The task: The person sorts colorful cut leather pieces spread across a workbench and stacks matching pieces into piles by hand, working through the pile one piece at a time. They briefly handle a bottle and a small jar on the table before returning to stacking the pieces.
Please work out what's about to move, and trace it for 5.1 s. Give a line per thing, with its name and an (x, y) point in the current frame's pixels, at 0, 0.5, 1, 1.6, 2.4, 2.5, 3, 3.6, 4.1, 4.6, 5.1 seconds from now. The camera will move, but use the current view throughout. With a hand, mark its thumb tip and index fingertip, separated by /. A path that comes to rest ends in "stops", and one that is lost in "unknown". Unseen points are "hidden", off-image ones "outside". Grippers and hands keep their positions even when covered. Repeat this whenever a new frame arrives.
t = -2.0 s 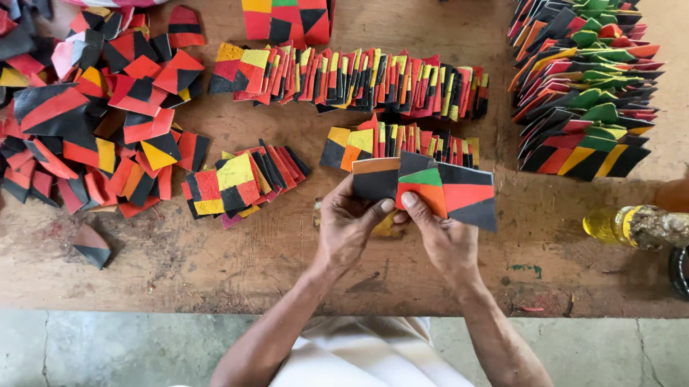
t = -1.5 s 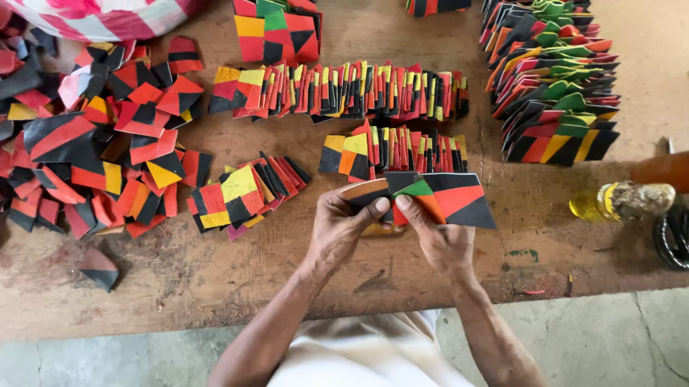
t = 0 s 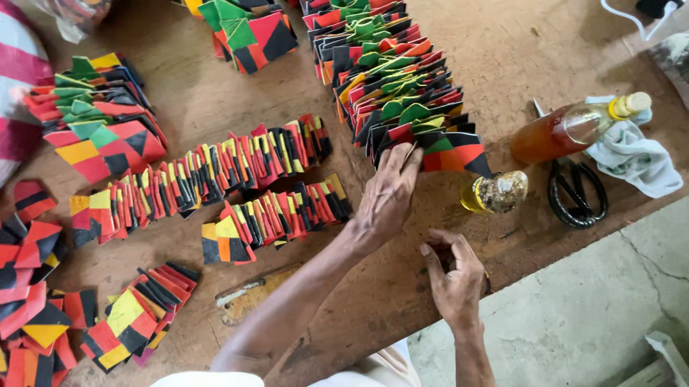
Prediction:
green, red, black and yellow patchwork leather piece: hidden hidden hidden hidden hidden hidden hidden hidden (233, 323) (284, 334) (270, 304)
small red and black leather piece: hidden hidden hidden hidden hidden hidden hidden (79, 325) (222, 318) (241, 355) (219, 331)
left hand: (401, 186)/(416, 150) (409, 173)/(418, 145) (330, 240)/(330, 196) (170, 288)/(147, 263) (139, 329)/(81, 302) (140, 332)/(95, 306) (141, 343)/(109, 320) (37, 331)/(24, 330) (208, 346)/(186, 301) (257, 367)/(239, 335) (218, 329)/(210, 311)
right hand: (425, 247)/(434, 235) (425, 245)/(436, 231) (359, 226)/(366, 196) (259, 276)/(247, 249) (176, 310)/(147, 289) (176, 312)/(145, 292) (193, 319)/(137, 311) (203, 305)/(166, 296) (238, 323)/(231, 273) (277, 360)/(273, 333) (288, 317)/(256, 304)

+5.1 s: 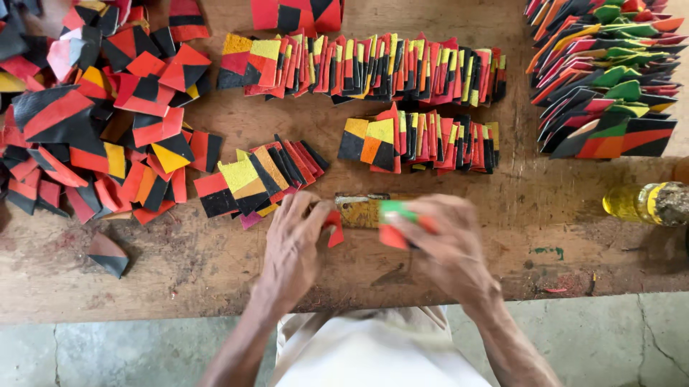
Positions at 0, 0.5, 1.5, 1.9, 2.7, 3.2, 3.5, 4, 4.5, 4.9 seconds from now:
green, red, black and yellow patchwork leather piece: (403, 223) (404, 229) (398, 218) (399, 217) (388, 218) stops
small red and black leather piece: (334, 228) (321, 222) (316, 223) (315, 223) (333, 235) (320, 228) (343, 219) (349, 218) stops
left hand: (331, 226)/(332, 206) (397, 253)/(403, 209) (395, 245)/(404, 210) (394, 244)/(404, 209) (354, 242)/(364, 192) (316, 253)/(318, 208) (339, 246)/(344, 206) (342, 248)/(356, 226) stops
right hand: (409, 241)/(397, 216) (445, 222)/(440, 186) (455, 239)/(455, 202) (439, 229)/(439, 204) (378, 241)/(377, 208) (377, 239)/(371, 208) stops

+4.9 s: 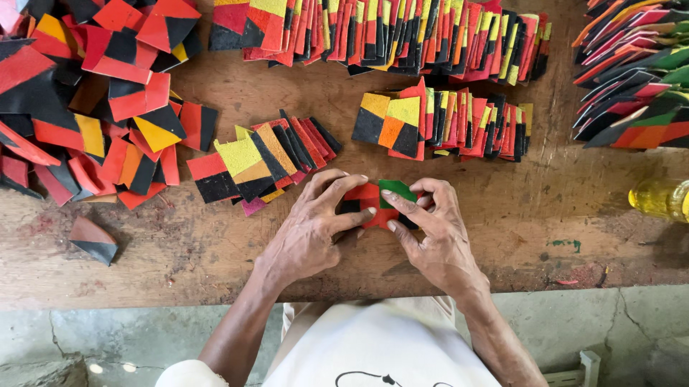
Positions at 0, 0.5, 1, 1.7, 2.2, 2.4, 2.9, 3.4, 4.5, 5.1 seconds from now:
green, red, black and yellow patchwork leather piece: (402, 203) (401, 203) (403, 203) (420, 213) (424, 206) (425, 203) (426, 210) (429, 213) (433, 214) (442, 207)
small red and black leather piece: (362, 204) (360, 205) (361, 202) (371, 194) (375, 190) (379, 188) (380, 191) (381, 196) (388, 199) (397, 195)
left hand: (354, 238)/(371, 217) (302, 190)/(306, 176) (367, 206)/(352, 171) (388, 211)/(382, 185) (397, 204)/(388, 176) (400, 204)/(392, 177) (399, 200)/(396, 170) (397, 196)/(392, 162) (410, 198)/(405, 178) (413, 192)/(417, 185)
right hand: (390, 229)/(384, 196) (391, 226)/(387, 195) (389, 225)/(399, 177) (408, 217)/(413, 192) (412, 210)/(417, 189) (411, 209)/(417, 188) (415, 208)/(416, 190) (416, 206)/(418, 190) (419, 202)/(426, 195) (429, 196)/(432, 190)

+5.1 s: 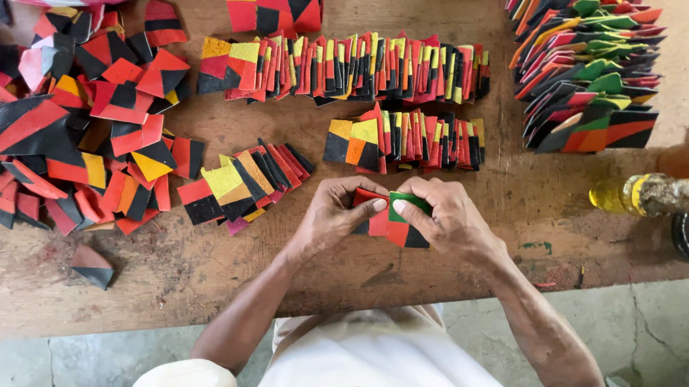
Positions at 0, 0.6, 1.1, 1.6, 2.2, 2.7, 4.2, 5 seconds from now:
green, red, black and yellow patchwork leather piece: (409, 217) (394, 212) (396, 148) (372, 211) (377, 220) (377, 220) (379, 218) (376, 229)
small red and black leather piece: (370, 211) (357, 202) (357, 198) (421, 224) (419, 218) (416, 215) (414, 213) (413, 199)
left hand: (383, 205)/(387, 199) (373, 197)/(372, 187) (348, 184)/(348, 174) (372, 230)/(376, 173) (387, 224)/(389, 206) (386, 218)/(388, 206) (387, 208)/(388, 201) (386, 215)/(390, 205)
right hand: (395, 207)/(400, 202) (380, 197)/(383, 194) (371, 243)/(380, 187) (415, 228)/(409, 205) (404, 217)/(403, 203) (399, 211)/(401, 198) (396, 202)/(400, 194) (400, 209)/(402, 196)

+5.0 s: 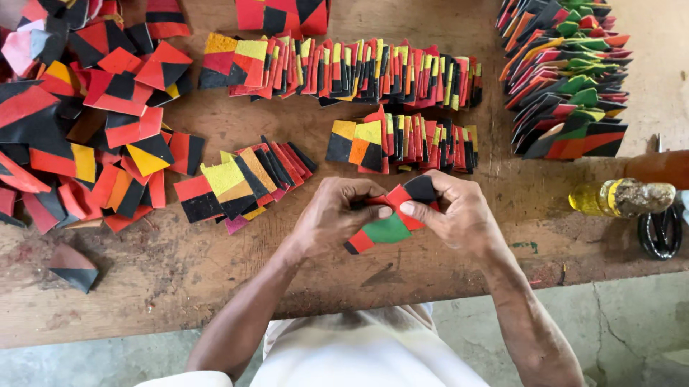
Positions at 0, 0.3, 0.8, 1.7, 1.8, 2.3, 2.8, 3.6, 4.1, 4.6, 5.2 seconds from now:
green, red, black and yellow patchwork leather piece: (376, 229) (379, 224) (426, 212) (580, 153) stops
small red and black leather piece: (412, 200) (407, 185) (370, 199) (550, 147) (554, 147) (543, 145) stops
left hand: (389, 214)/(391, 205) (383, 201)/(384, 196) (391, 220)/(391, 191) (552, 150)/(579, 120) (559, 149)/(583, 118) (461, 182)/(475, 137) (439, 201)/(461, 181) (404, 225)/(422, 208) (287, 214)/(284, 187) (258, 217)/(207, 164) (190, 179)/(195, 139)
right hand: (401, 208)/(402, 197) (406, 219)/(407, 181) (441, 227)/(456, 200) (510, 233)/(524, 210) (499, 235)/(511, 208) (479, 193)/(493, 165) (453, 195)/(471, 164) (430, 228)/(439, 201) (386, 228)/(383, 206) (289, 212)/(278, 166) (296, 207)/(280, 159)

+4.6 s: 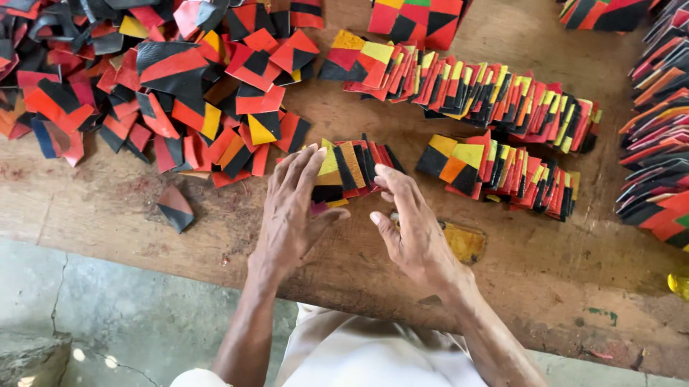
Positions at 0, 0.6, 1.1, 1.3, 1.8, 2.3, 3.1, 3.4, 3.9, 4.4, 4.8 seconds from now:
green, orange, black and red patchwork leather piece: hidden (310, 138) (347, 152) (299, 122) (388, 201) (443, 247) (442, 240) (447, 239) (447, 239) (447, 239) (439, 237)
small dark leather piece: hidden hidden hidden (310, 135) (390, 190) (385, 243) (380, 216) (381, 217) (381, 215) (381, 216) (385, 223)
left hand: (344, 211)/(317, 151) (298, 162)/(316, 127) (349, 167)/(346, 158) (303, 141)/(298, 136) (365, 178)/(366, 174) (389, 230)/(391, 221) (433, 277)/(452, 232) (439, 274)/(456, 229) (439, 274)/(457, 229) (439, 275)/(459, 227) (385, 242)/(398, 200)
right hand: (375, 214)/(380, 168) (378, 210)/(379, 162) (386, 213)/(389, 159) (380, 208)/(376, 160) (395, 236)/(415, 189) (465, 250)/(468, 225) (502, 261)/(507, 234) (498, 264)/(503, 235) (497, 267)/(502, 237) (482, 255)/(492, 226) (439, 259)/(448, 224)

